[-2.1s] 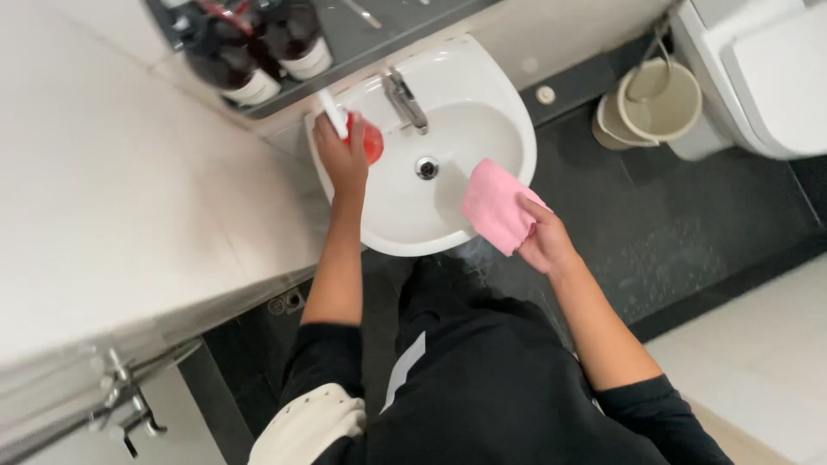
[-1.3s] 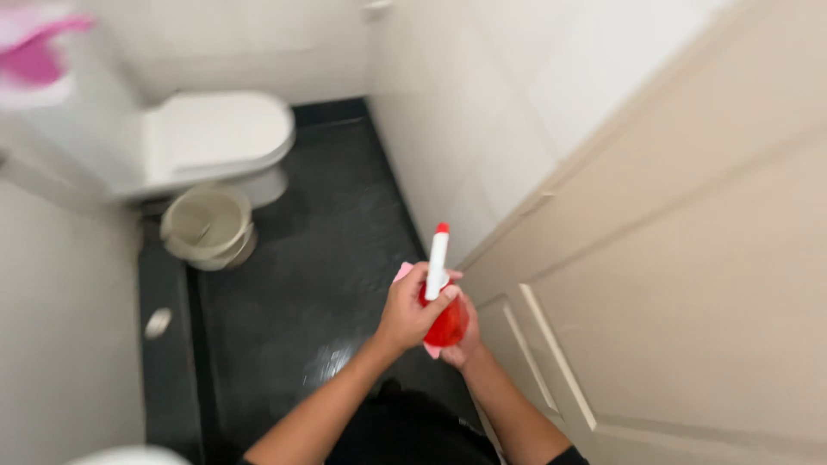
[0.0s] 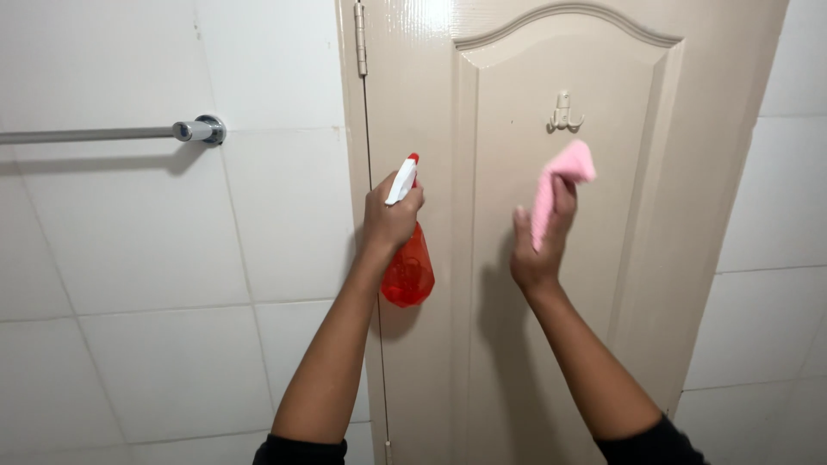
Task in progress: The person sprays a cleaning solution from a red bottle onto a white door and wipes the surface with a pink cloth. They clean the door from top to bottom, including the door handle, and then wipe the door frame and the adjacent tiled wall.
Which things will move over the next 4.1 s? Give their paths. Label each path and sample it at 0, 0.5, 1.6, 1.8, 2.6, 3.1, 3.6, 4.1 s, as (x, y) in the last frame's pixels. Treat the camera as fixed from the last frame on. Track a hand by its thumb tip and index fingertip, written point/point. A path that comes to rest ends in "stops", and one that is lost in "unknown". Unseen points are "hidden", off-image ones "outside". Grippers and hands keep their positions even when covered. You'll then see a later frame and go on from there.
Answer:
red spray bottle: (408, 252) (429, 241) (363, 270) (385, 272) (386, 248) (324, 276) (323, 277) (330, 259)
pink cloth: (557, 183) (497, 188) (399, 188) (449, 254) (439, 253) (414, 46) (389, 85) (402, 59)
left hand: (413, 189)/(413, 197) (431, 182)/(430, 178) (358, 211)/(362, 208) (390, 197)/(395, 204) (393, 161)/(388, 187) (333, 192)/(340, 221) (324, 192)/(342, 211) (320, 173)/(336, 196)
right hand: (520, 212)/(558, 178) (459, 214)/(484, 174) (384, 219)/(377, 185) (426, 283)/(431, 251) (409, 279)/(414, 248) (379, 75)/(383, 34) (353, 123)/(364, 81) (363, 80)/(386, 35)

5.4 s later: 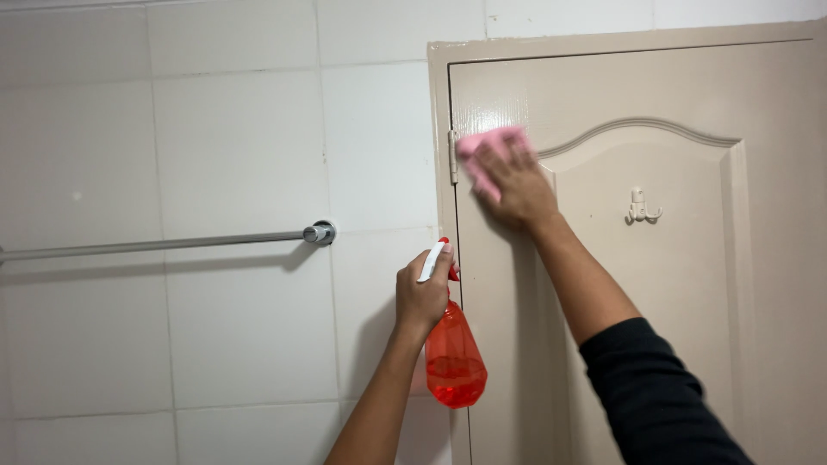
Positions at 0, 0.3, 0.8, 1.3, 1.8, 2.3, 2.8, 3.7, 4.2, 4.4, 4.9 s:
red spray bottle: (451, 338) (449, 337) (449, 320) (446, 332) (450, 353) (471, 356) (592, 337) (543, 299) (552, 310) (566, 310) (606, 274)
pink cloth: (492, 158) (523, 129) (518, 167) (531, 175) (475, 218) (577, 235) (709, 305) (574, 171) (610, 140) (689, 136) (732, 202)
left hand: (446, 243)/(453, 268) (444, 246)/(452, 269) (434, 230)/(445, 252) (456, 246)/(457, 282) (439, 258)/(450, 290) (465, 263)/(474, 290) (589, 239)/(589, 274) (549, 216)/(541, 231) (559, 226)/(551, 246) (568, 223)/(561, 242) (615, 189)/(603, 223)
right hand: (464, 197)/(463, 153) (473, 150)/(493, 110) (481, 188)/(494, 153) (504, 188)/(532, 155) (447, 242)/(451, 209) (544, 255)/(559, 222) (687, 314)/(718, 288) (545, 200)/(552, 162) (579, 159)/(585, 124) (655, 149)/(674, 119) (698, 215)/(716, 183)

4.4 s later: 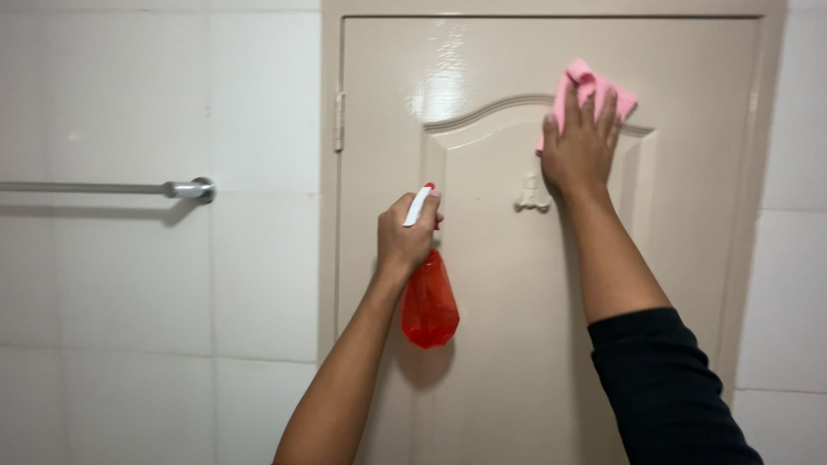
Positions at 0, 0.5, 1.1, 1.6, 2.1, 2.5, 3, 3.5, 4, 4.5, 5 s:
red spray bottle: (429, 284) (482, 249) (404, 256) (422, 279) (539, 291) (554, 291) (531, 312) (525, 313) (453, 312) (470, 314) (497, 307)
pink cloth: (587, 103) (630, 178) (501, 115) (490, 123) (673, 201) (637, 220) (622, 135) (560, 179) (507, 128) (542, 231) (626, 219)
left hand: (435, 193)/(436, 214) (494, 159)/(485, 195) (404, 154)/(410, 193) (422, 181)/(428, 209) (557, 195)/(552, 229) (569, 208)/(558, 232) (534, 220)/(533, 250) (521, 220)/(525, 246) (449, 224)/(457, 245) (476, 214)/(475, 244) (512, 219)/(502, 256)
right hand: (549, 115)/(576, 82) (593, 191)/(619, 157) (471, 121)/(473, 86) (456, 145)/(461, 110) (639, 211)/(661, 181) (603, 226)/(627, 197) (584, 152)/(594, 114) (534, 201)/(532, 170) (469, 149)/(473, 115) (516, 253)/(512, 224) (592, 240)/(602, 207)

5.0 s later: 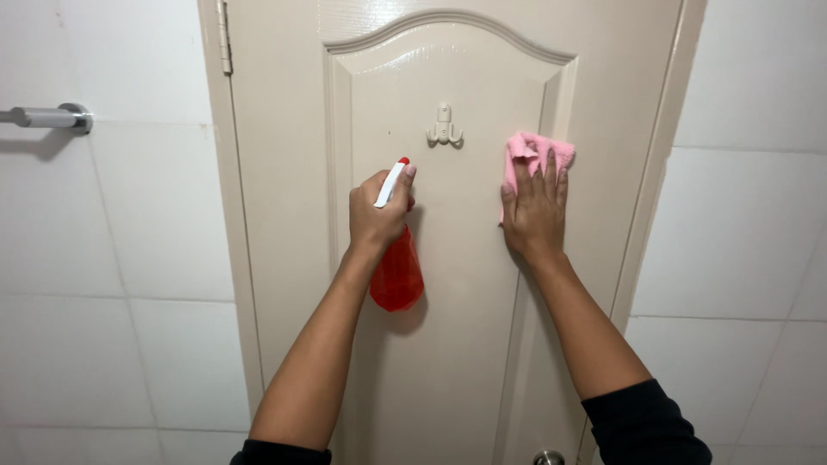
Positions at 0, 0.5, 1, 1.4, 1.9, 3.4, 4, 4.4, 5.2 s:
red spray bottle: (397, 254) (325, 273) (281, 288) (271, 295) (307, 283) (299, 299) (206, 310) (236, 308) (398, 297)
pink cloth: (536, 167) (484, 69) (411, 131) (404, 164) (467, 196) (386, 147) (294, 100) (340, 103) (512, 150)
left hand: (411, 165)/(407, 203) (320, 178)/(333, 206) (276, 196)/(293, 229) (267, 202)/(287, 237) (303, 193)/(322, 225) (287, 203)/(307, 226) (195, 220)/(223, 246) (225, 213)/(249, 243) (397, 202)/(409, 230)
right hand: (502, 187)/(516, 153) (450, 69)/(460, 38) (376, 148)/(394, 111) (375, 186)/(393, 150) (446, 211)/(469, 184) (343, 161)/(380, 124) (264, 121)/(272, 78) (307, 128)/(328, 86) (480, 171)/(493, 133)

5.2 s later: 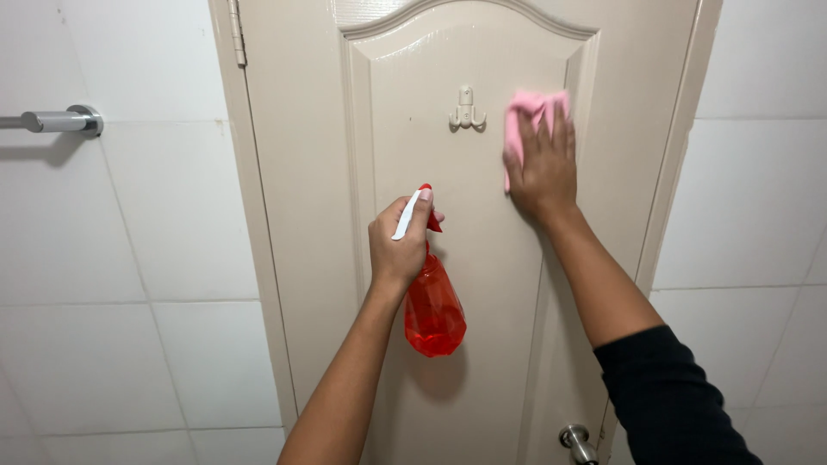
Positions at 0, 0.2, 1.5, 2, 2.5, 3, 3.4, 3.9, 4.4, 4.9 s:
red spray bottle: (432, 287) (449, 285) (528, 287) (507, 249) (489, 232) (486, 244) (488, 253) (484, 279) (496, 291) (509, 301)
pink cloth: (535, 127) (518, 88) (527, 345) (555, 274) (587, 99) (599, 67) (617, 64) (616, 118) (559, 156) (581, 199)
left hand: (426, 190)/(436, 217) (429, 183)/(441, 212) (531, 216)/(535, 227) (521, 195)/(532, 170) (495, 179)/(494, 169) (491, 186)/(491, 168) (493, 190)/(491, 172) (510, 200)/(502, 207) (518, 214)/(509, 231) (529, 224)/(525, 231)
right hand: (502, 151)/(514, 109) (493, 101)/(509, 64) (561, 292)/(529, 273) (552, 263)/(555, 252) (538, 114)/(561, 77) (545, 87)/(562, 42) (579, 75)/(601, 35) (587, 125)/(607, 92) (526, 179)/(542, 144) (550, 216)/(557, 181)

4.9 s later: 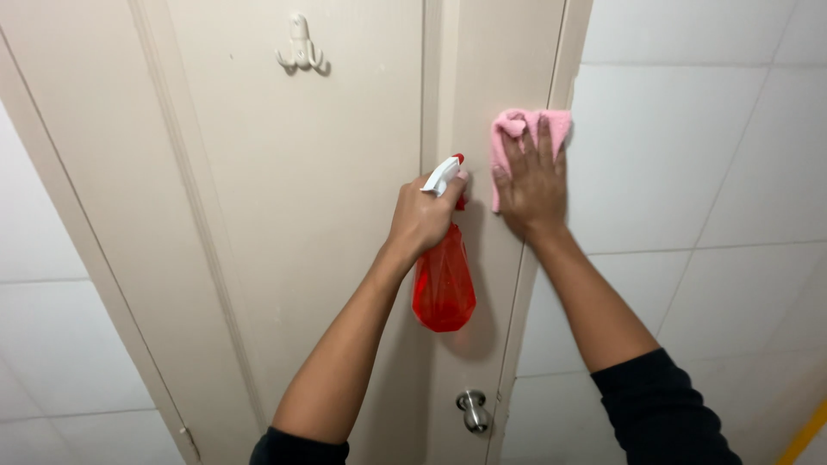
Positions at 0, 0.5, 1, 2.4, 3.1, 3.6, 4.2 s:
red spray bottle: (443, 262) (424, 265) (415, 276) (428, 308) (439, 327) (453, 348) (441, 401)
pink cloth: (529, 146) (469, 149) (496, 188) (513, 95) (496, 139) (570, 222) (491, 262)
left hand: (465, 176)/(464, 183) (424, 182)/(426, 190) (424, 191)/(426, 198) (435, 220)/(439, 246) (434, 248)/(444, 264) (467, 267)/(471, 283) (440, 326)/(443, 342)
right hand: (495, 166)/(504, 126) (442, 186)/(432, 161) (464, 211)/(472, 175) (474, 113)/(485, 78) (470, 141)/(484, 116) (536, 229)/(561, 203) (461, 279)/(473, 254)

